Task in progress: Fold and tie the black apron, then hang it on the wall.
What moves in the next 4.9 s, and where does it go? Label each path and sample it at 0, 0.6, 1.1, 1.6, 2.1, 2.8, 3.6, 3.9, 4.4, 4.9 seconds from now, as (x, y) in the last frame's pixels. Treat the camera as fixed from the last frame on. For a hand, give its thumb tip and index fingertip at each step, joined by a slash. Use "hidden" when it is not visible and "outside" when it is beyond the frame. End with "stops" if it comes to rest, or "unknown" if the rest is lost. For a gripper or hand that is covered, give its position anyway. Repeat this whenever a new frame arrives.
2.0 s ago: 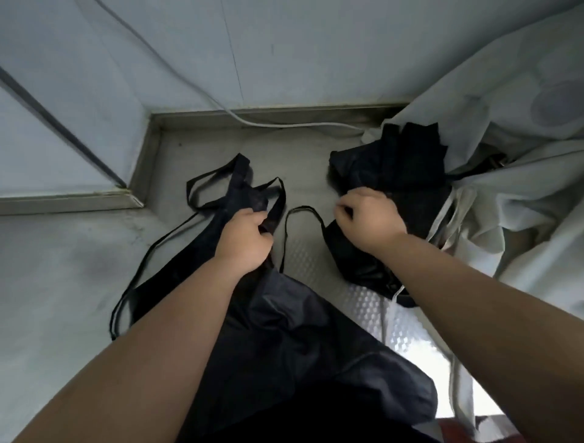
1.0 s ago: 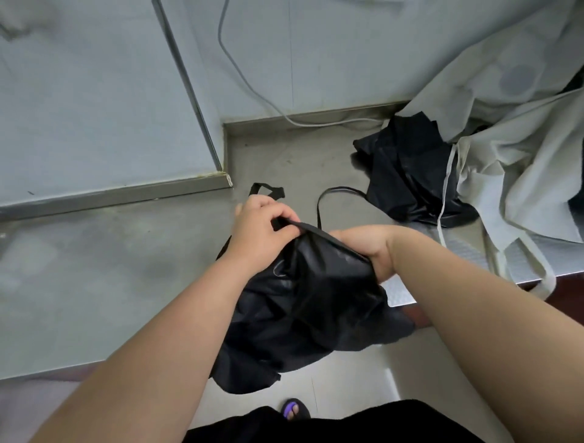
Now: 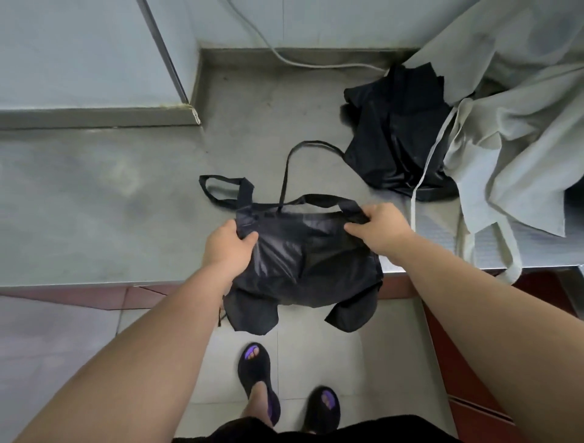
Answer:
black apron: (306, 265) (275, 293) (234, 409) outside outside (308, 159) (279, 147) (275, 174) (265, 180) (257, 171)
left hand: (252, 227)/(242, 228) (178, 222)/(179, 226) outside outside outside outside (234, 78)/(235, 75) (215, 148)/(215, 141) (220, 154)/(211, 152) (210, 157)/(203, 139)
right hand: (344, 222)/(349, 225) (346, 211)/(354, 217) (420, 244)/(393, 201) (379, 433)/(370, 314) (389, 248)/(339, 202) outside (298, 69)/(309, 66) (258, 148)/(266, 120) (260, 157)/(266, 147) (256, 143)/(273, 128)

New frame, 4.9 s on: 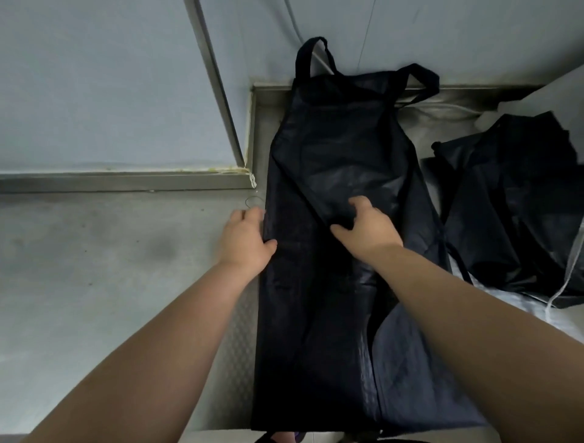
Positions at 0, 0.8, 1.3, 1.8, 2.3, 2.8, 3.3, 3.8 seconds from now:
black apron: (333, 256) (338, 250) (347, 245) (362, 241) (363, 254) (359, 265) stops
left hand: (274, 237)/(263, 210) (298, 199)/(293, 179) (305, 202)/(294, 161) (344, 168)/(349, 188) (334, 164)/(329, 173) (340, 209)/(341, 210) (357, 217)/(356, 202) (344, 244)/(348, 219)
right hand: (334, 222)/(351, 198) (324, 213)/(336, 190) (362, 192)/(357, 194) (352, 199)/(337, 197) (379, 225)/(375, 209) (369, 243)/(352, 227) (425, 240)/(456, 241) (377, 217)/(371, 196)

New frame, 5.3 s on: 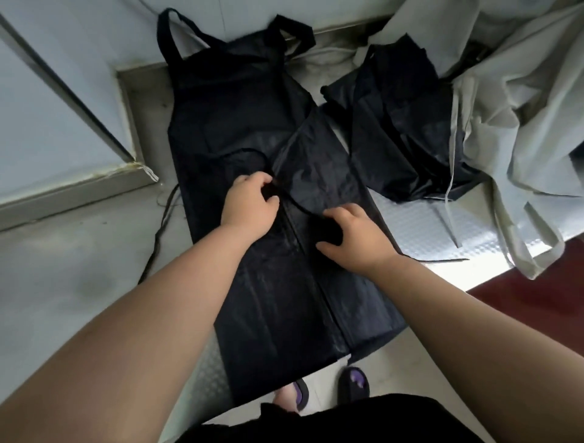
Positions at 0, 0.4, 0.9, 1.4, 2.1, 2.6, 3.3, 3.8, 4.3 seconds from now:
black apron: (287, 219) (290, 230) (312, 253) (309, 255) (310, 264) (304, 259) (288, 230) (282, 210) (282, 208)
left hand: (276, 193)/(270, 175) (295, 285)/(283, 277) (342, 343)/(320, 346) (330, 343)/(320, 351) (324, 342)/(322, 347) (323, 342)/(314, 342) (273, 295)/(265, 269) (278, 225)/(266, 188) (262, 177)/(263, 181)
right hand: (315, 244)/(322, 210) (340, 301)/(351, 288) (343, 357)/(373, 344) (345, 343)/(367, 340) (352, 348)/(362, 355) (351, 348)/(344, 334) (326, 270)/(312, 242) (293, 205)/(300, 173) (288, 182)/(279, 181)

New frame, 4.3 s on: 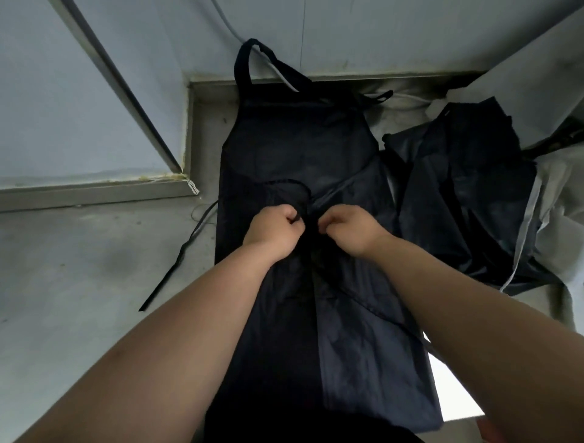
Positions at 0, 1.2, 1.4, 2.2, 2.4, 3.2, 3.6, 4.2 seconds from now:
black apron: (312, 251) (309, 252) (311, 244) (302, 258) (303, 261) (312, 284) (311, 268) (322, 278)
left hand: (301, 215)/(301, 218) (282, 206)/(283, 214) (282, 206)/(281, 214) (167, 208)/(167, 185) (207, 215)/(208, 193) (294, 367)/(285, 324) (299, 312)/(288, 273) (300, 387)/(300, 355)
right hand: (325, 226)/(316, 222) (386, 180)/(379, 176) (439, 169)/(449, 174) (300, 217)/(304, 183) (300, 217)/(314, 180) (342, 378)/(345, 326) (330, 315)/(333, 274) (348, 387)/(341, 358)

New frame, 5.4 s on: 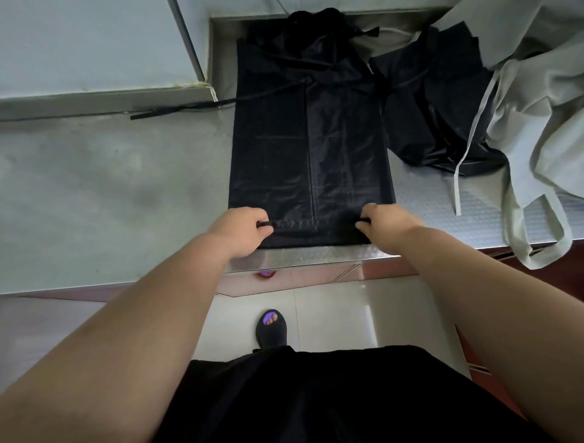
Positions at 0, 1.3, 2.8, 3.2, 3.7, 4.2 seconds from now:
black apron: (310, 142) (311, 136) (310, 118) (312, 111) (313, 112) (313, 104)
left hand: (269, 224)/(263, 230) (278, 246)/(274, 218) (272, 219)/(263, 190) (249, 181)/(250, 182) (238, 184)/(250, 176) (248, 171)/(258, 168)
right hand: (358, 219)/(364, 221) (354, 228)/(356, 223) (357, 197)/(360, 196) (372, 193)/(373, 184) (370, 191)/(362, 171) (356, 179)/(366, 184)

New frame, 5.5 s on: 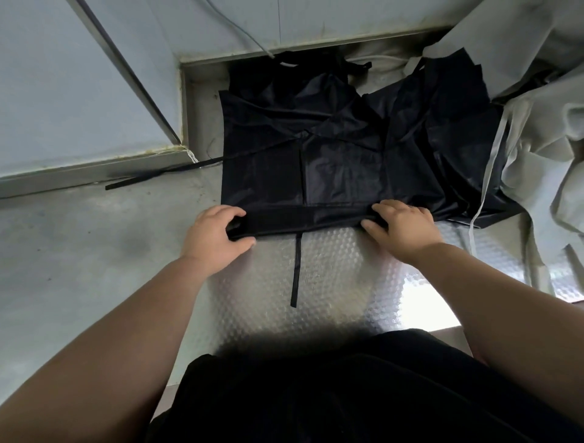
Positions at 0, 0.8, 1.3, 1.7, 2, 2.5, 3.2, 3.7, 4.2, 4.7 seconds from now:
black apron: (304, 155) (304, 178) (302, 179) (298, 178) (295, 174) (295, 174) (296, 176) (293, 181) (292, 183) (288, 199)
left hand: (252, 237)/(244, 212) (231, 247)/(223, 230) (248, 260)/(249, 242) (227, 234)/(223, 230) (218, 231)/(211, 225) (255, 256)/(233, 221) (216, 228)/(218, 231) (216, 242)/(221, 228) (220, 251)/(224, 226) (213, 266)/(221, 251)
right hand: (362, 219)/(374, 200) (393, 236)/(391, 220) (376, 234)/(378, 237) (368, 222)/(384, 209) (373, 212)/(391, 199) (350, 247)/(358, 209) (373, 216)/(383, 203) (363, 223)/(360, 208) (370, 241)/(364, 216) (370, 261)/(360, 228)

